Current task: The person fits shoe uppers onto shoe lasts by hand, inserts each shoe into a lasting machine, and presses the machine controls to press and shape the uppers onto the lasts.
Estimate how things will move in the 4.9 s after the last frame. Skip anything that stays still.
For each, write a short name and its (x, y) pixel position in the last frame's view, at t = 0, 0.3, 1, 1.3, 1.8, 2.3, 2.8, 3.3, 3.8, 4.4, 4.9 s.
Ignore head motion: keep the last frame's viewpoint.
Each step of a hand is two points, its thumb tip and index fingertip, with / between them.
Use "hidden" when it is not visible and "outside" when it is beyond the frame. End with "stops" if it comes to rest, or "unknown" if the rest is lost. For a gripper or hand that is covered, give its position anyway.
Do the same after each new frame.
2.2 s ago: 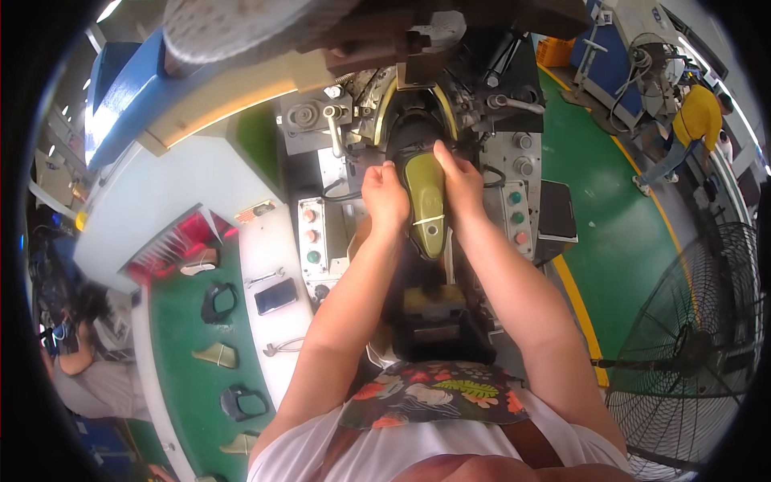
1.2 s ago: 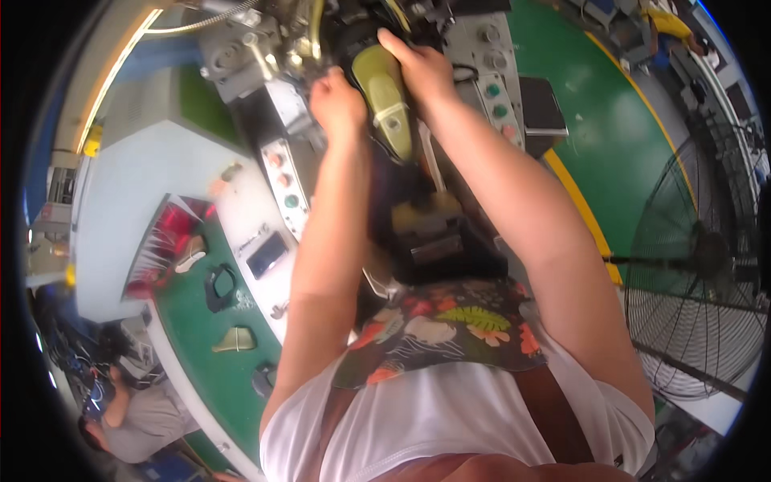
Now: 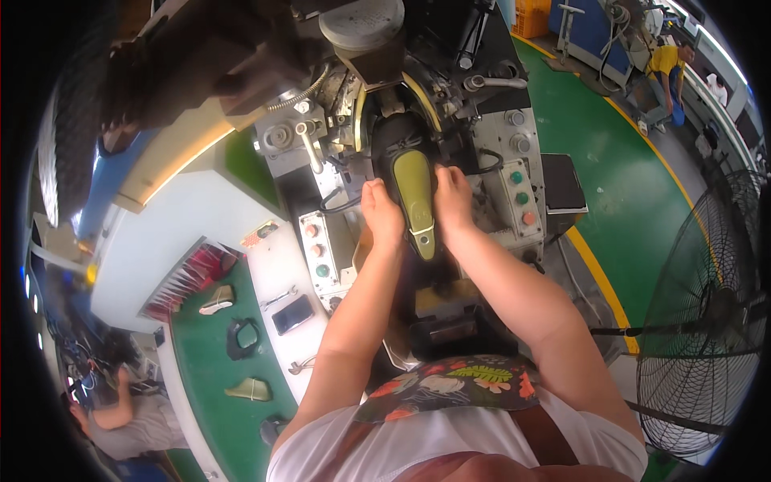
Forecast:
left hand: (376, 177)/(387, 183) (374, 175)/(385, 182) (377, 176)/(390, 183) (374, 177)/(387, 183) (375, 178)/(388, 185) (379, 177)/(394, 180) (374, 186)/(386, 190) (369, 325)/(334, 324) (338, 274)/(308, 262) (334, 251)/(309, 227) (370, 302)/(350, 288)
right hand: (441, 165)/(437, 181) (440, 161)/(437, 176) (442, 162)/(436, 174) (439, 160)/(435, 169) (441, 161)/(431, 174) (447, 160)/(439, 175) (447, 163)/(442, 166) (497, 201)/(509, 176) (496, 202)/(510, 172) (489, 232)/(494, 213) (467, 252)/(468, 237)

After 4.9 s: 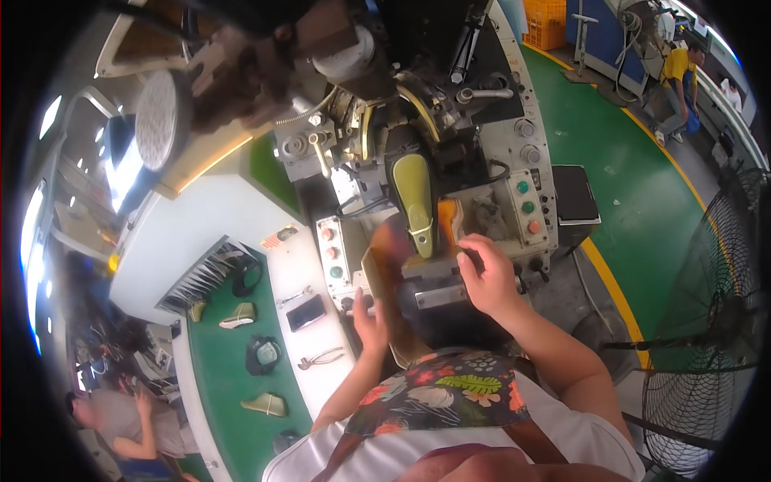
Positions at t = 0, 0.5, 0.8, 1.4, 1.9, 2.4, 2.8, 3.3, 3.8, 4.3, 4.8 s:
green last with black upper: hidden hidden hidden (355, 372) (358, 418) (333, 416) outside outside stops
olive green shoe last: hidden hidden outside outside outside outside outside outside outside outside (268, 459)
black shoe upper: (286, 442) (286, 442) (286, 442) (286, 442) (286, 442) (286, 442) (286, 442) (304, 453) (306, 451) (294, 451) (298, 439)
left hand: (379, 304)/(360, 290) (459, 333)/(457, 316) (456, 338)/(452, 322) (388, 413)/(375, 380) (348, 399)/(351, 383) (319, 419)/(333, 402) outside outside outside outside (257, 468)/(255, 462)
right hand: (465, 255)/(466, 240) (471, 241)/(472, 230) (399, 364)/(390, 357) (364, 316)/(356, 309) (315, 396)/(308, 398) (283, 403)/(281, 401) (329, 446)/(331, 440) (329, 457)/(322, 454) (328, 459)/(325, 453) (304, 458)/(306, 452) (285, 403)/(292, 413)

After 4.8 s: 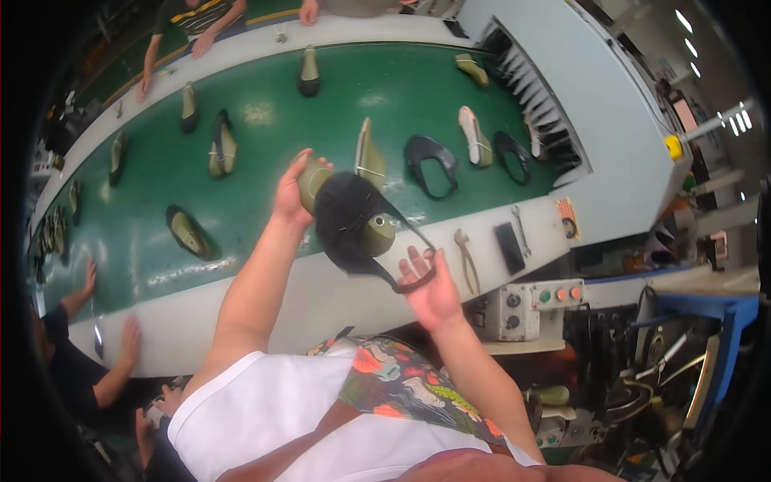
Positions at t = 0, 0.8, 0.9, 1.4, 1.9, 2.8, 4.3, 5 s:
olive green shoe last: (352, 211) (515, 358) (515, 360) (499, 332) (488, 346) (502, 436) (499, 410) (574, 381)
black shoe upper: (359, 227) (512, 322) (511, 319) (498, 289) (497, 316) (528, 411) (556, 394) (613, 384)
left hand: (305, 156)/(314, 152) (543, 312)/(554, 289) (545, 304)/(552, 284) (500, 239)/(494, 239) (515, 272)/(509, 275) (556, 393)/(561, 389) (552, 388)/(548, 374) (614, 379)/(604, 368)
right hand: (442, 250)/(427, 256) (510, 369)/(507, 350) (508, 368)/(504, 349) (512, 372)/(511, 349) (504, 381)/(499, 358) (540, 424)/(527, 407) (551, 411)/(551, 397) (613, 395)/(604, 387)

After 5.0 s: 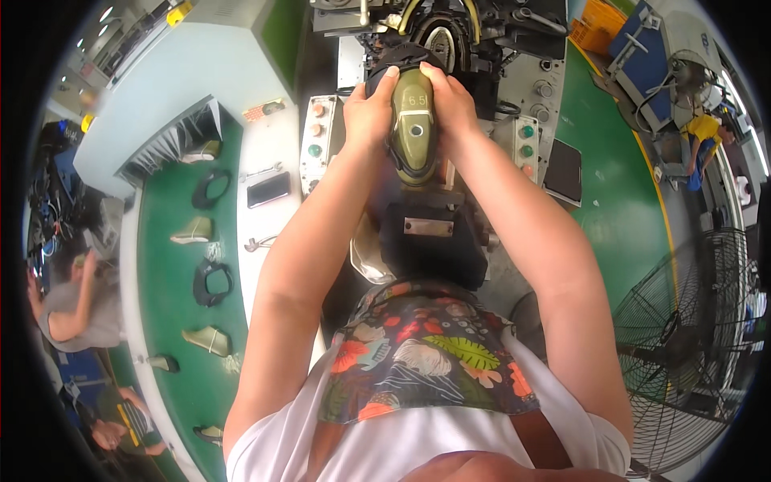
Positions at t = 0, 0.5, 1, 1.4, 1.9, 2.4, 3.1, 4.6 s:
olive green shoe last: (413, 120) (441, 115) (443, 87) (443, 83) (441, 84) (441, 83) (442, 84) (436, 86)
black shoe upper: (407, 70) (441, 62) (441, 39) (442, 38) (443, 36) (443, 38) stops
left hand: (395, 70)/(390, 82) (411, 80)/(411, 87) (406, 60)/(413, 75) (413, 55)/(417, 69) (416, 56)/(419, 71) (409, 57)/(412, 75) (401, 71)/(412, 83) (400, 76)/(410, 87)
right hand: (426, 66)/(420, 79) (452, 79)/(447, 82) (461, 58)/(459, 74) (465, 52)/(463, 69) (467, 52)/(465, 68) (461, 53)/(450, 81) (466, 72)/(448, 83) (468, 85)/(453, 91)

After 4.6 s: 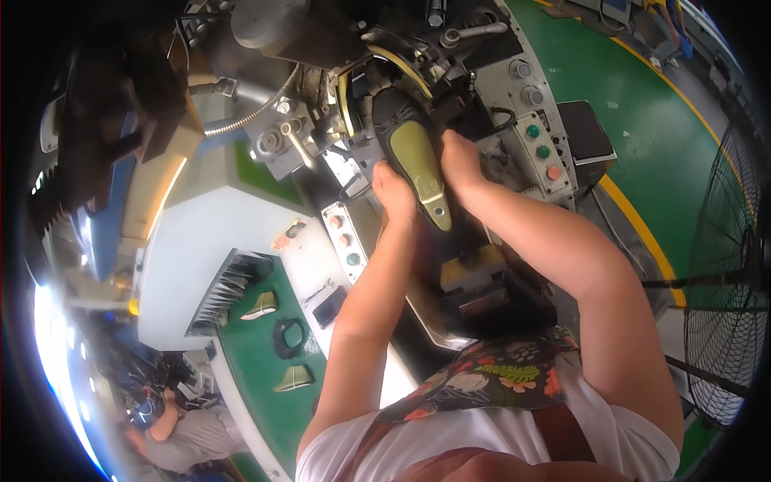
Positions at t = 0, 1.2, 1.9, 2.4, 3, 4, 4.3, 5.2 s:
green last with black upper: hidden hidden hidden hidden hidden (474, 291) (379, 386) outside
black shoe upper: (310, 421) (310, 421) (310, 421) (310, 421) (310, 421) (310, 421) (310, 421) (319, 461)
left hand: (384, 161)/(399, 165) (401, 300)/(371, 302) (372, 236)/(338, 219) (384, 264)/(363, 256) (392, 293)/(355, 291) (485, 314)/(478, 310) (408, 407)/(402, 402) (351, 436)/(359, 435)
right hand: (450, 133)/(440, 146) (479, 211)/(480, 198) (481, 209)/(483, 203) (474, 210)/(477, 205) (475, 207)/(479, 205) (494, 187)/(496, 184) (483, 190)/(482, 188) (405, 410)/(401, 404)

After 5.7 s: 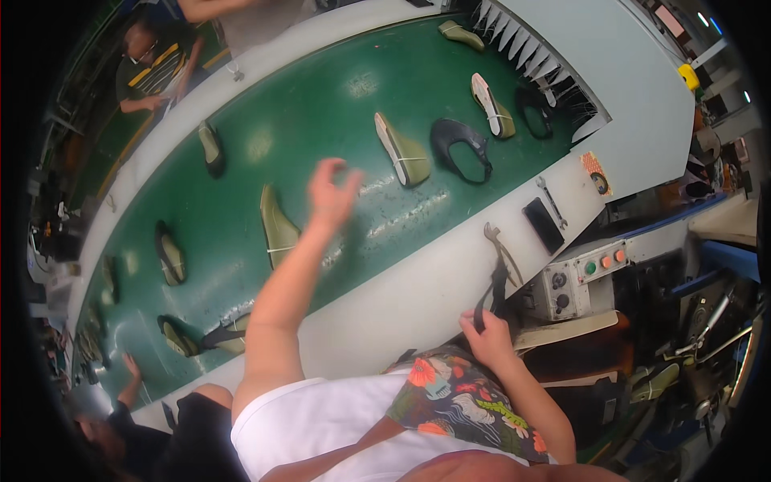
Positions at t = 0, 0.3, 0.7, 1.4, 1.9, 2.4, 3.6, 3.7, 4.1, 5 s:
black shoe upper: (493, 293) (494, 301) (498, 307) (545, 308) (577, 369) (566, 338) (606, 413) (600, 442) (621, 418) (572, 341)
olive green shoe last: (278, 229) (282, 242) (281, 282) (574, 358) (584, 404) (575, 385) (569, 436) (571, 451) (579, 436) (562, 373)
left hand: (353, 178)/(339, 170) (283, 200)/(281, 192) (267, 235)/(265, 227) (528, 242)/(541, 231) (609, 374)/(620, 350) (590, 306)/(581, 294) (644, 397)/(638, 400) (627, 432)/(629, 428) (651, 411)/(643, 416) (619, 330)/(604, 320)
right hand: (462, 323)/(467, 317) (462, 332)/(467, 329) (468, 342)/(472, 336) (572, 357)/(562, 354) (561, 381)/(558, 369) (570, 374)/(567, 360) (614, 422)/(614, 398) (618, 433)/(615, 410) (623, 437)/(624, 408) (599, 345)/(596, 325)

